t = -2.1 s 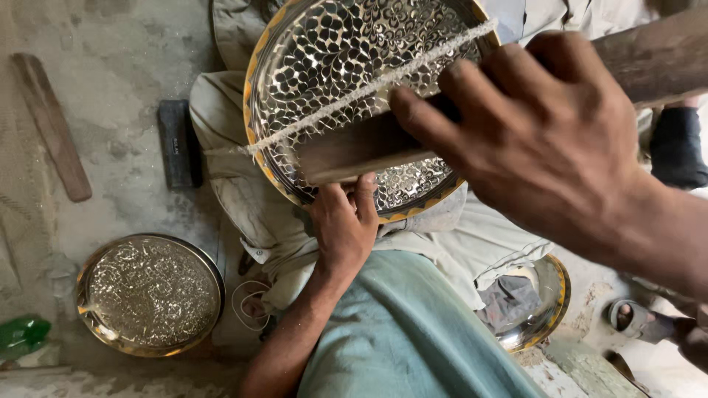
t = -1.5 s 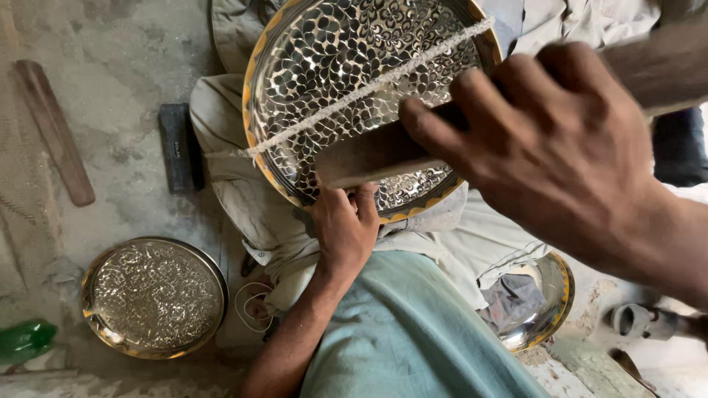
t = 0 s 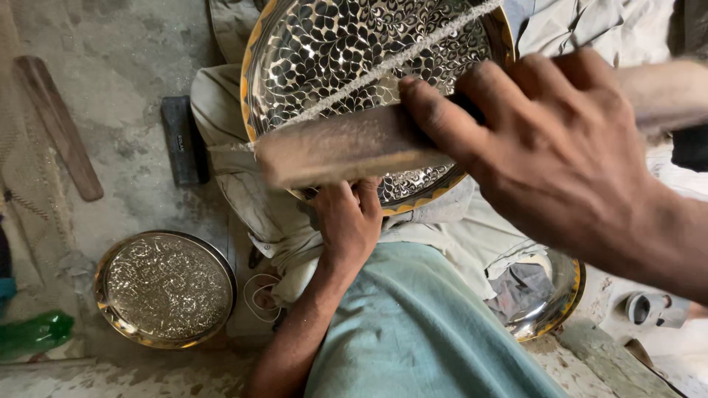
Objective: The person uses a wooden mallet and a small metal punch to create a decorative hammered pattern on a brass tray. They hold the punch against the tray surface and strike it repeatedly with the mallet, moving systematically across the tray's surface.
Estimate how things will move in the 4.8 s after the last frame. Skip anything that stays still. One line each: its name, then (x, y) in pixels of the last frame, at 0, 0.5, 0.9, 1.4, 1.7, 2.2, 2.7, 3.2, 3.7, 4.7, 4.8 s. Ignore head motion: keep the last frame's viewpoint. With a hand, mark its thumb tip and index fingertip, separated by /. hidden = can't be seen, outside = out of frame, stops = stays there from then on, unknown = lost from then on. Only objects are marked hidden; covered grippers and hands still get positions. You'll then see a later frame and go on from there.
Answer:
long flat wooden mallet: (542, 118) (590, 78) (585, 93) (610, 96) (592, 91) (592, 56) (520, 82) (500, 95) (524, 89) (525, 90) (537, 99)
small metal punch: (349, 168) (347, 172) (354, 165) (364, 157) (359, 156) (360, 169) (364, 158) (367, 157) (367, 158) (366, 162) (368, 154)
left hand: (376, 172)/(361, 178) (368, 167)/(349, 167) (364, 168)/(353, 172) (388, 161)/(368, 165) (386, 160)/(364, 164) (386, 162)/(364, 153) (389, 164)/(371, 170) (391, 164)/(373, 169) (389, 161)/(370, 162) (389, 159)/(372, 155) (388, 160)/(370, 151)
right hand: (462, 144)/(419, 89) (487, 101)/(447, 49) (462, 122)/(434, 80) (535, 110)/(507, 66) (509, 108)/(475, 46) (481, 82)/(447, 25) (509, 99)/(467, 2) (497, 107)/(462, 37) (490, 94)/(454, 43) (499, 102)/(466, 60) (500, 104)/(469, 50)

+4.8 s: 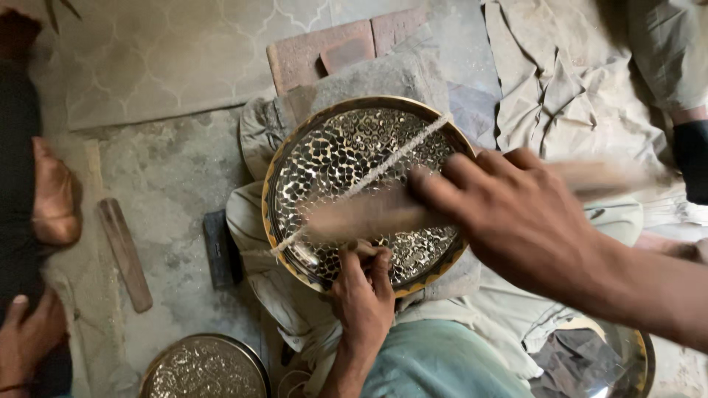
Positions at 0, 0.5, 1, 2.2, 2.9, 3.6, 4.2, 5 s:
long flat wooden mallet: (485, 198) (477, 202) (479, 197) (594, 180) (478, 183) (524, 177) (496, 194) (530, 192)
right hand: (458, 204)/(423, 170) (475, 215)/(434, 174) (478, 206)/(431, 166) (536, 195)/(489, 151) (477, 205)/(436, 154) (480, 202)/(445, 161) (477, 205)/(455, 165) (489, 215)/(458, 175)

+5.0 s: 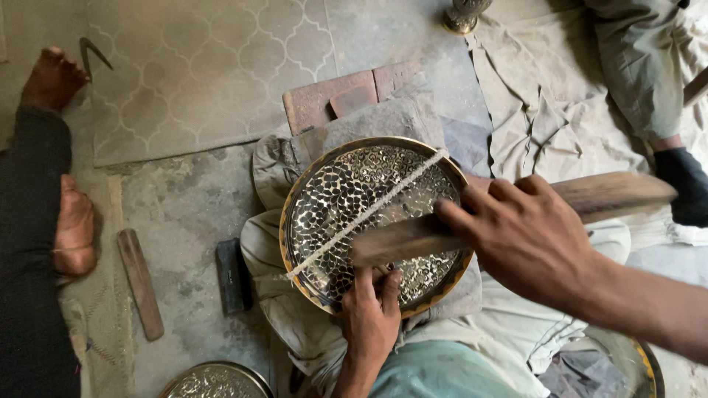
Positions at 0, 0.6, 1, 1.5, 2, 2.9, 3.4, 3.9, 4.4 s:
long flat wooden mallet: (513, 218) (528, 216) (499, 218) (527, 226) (499, 215) (580, 220) (572, 248) stops
small metal punch: (383, 270) (376, 269) (376, 273) (378, 266) (383, 263) (245, 312) (263, 309) (270, 309) (335, 294)
left hand: (397, 271)/(383, 268) (392, 272)/(379, 264) (392, 274)/(378, 274) (393, 274)/(379, 258) (400, 272)/(385, 267) (258, 305)/(234, 304) (273, 304)/(251, 300) (280, 303)/(262, 299) (348, 294)/(334, 280)
right hand: (481, 238)/(453, 204) (486, 234)/(456, 190) (467, 236)/(431, 198) (526, 239)/(477, 199) (494, 228)/(460, 184) (555, 244)/(578, 210) (546, 250)/(574, 226) (544, 247)/(574, 223) (543, 251)/(569, 230)

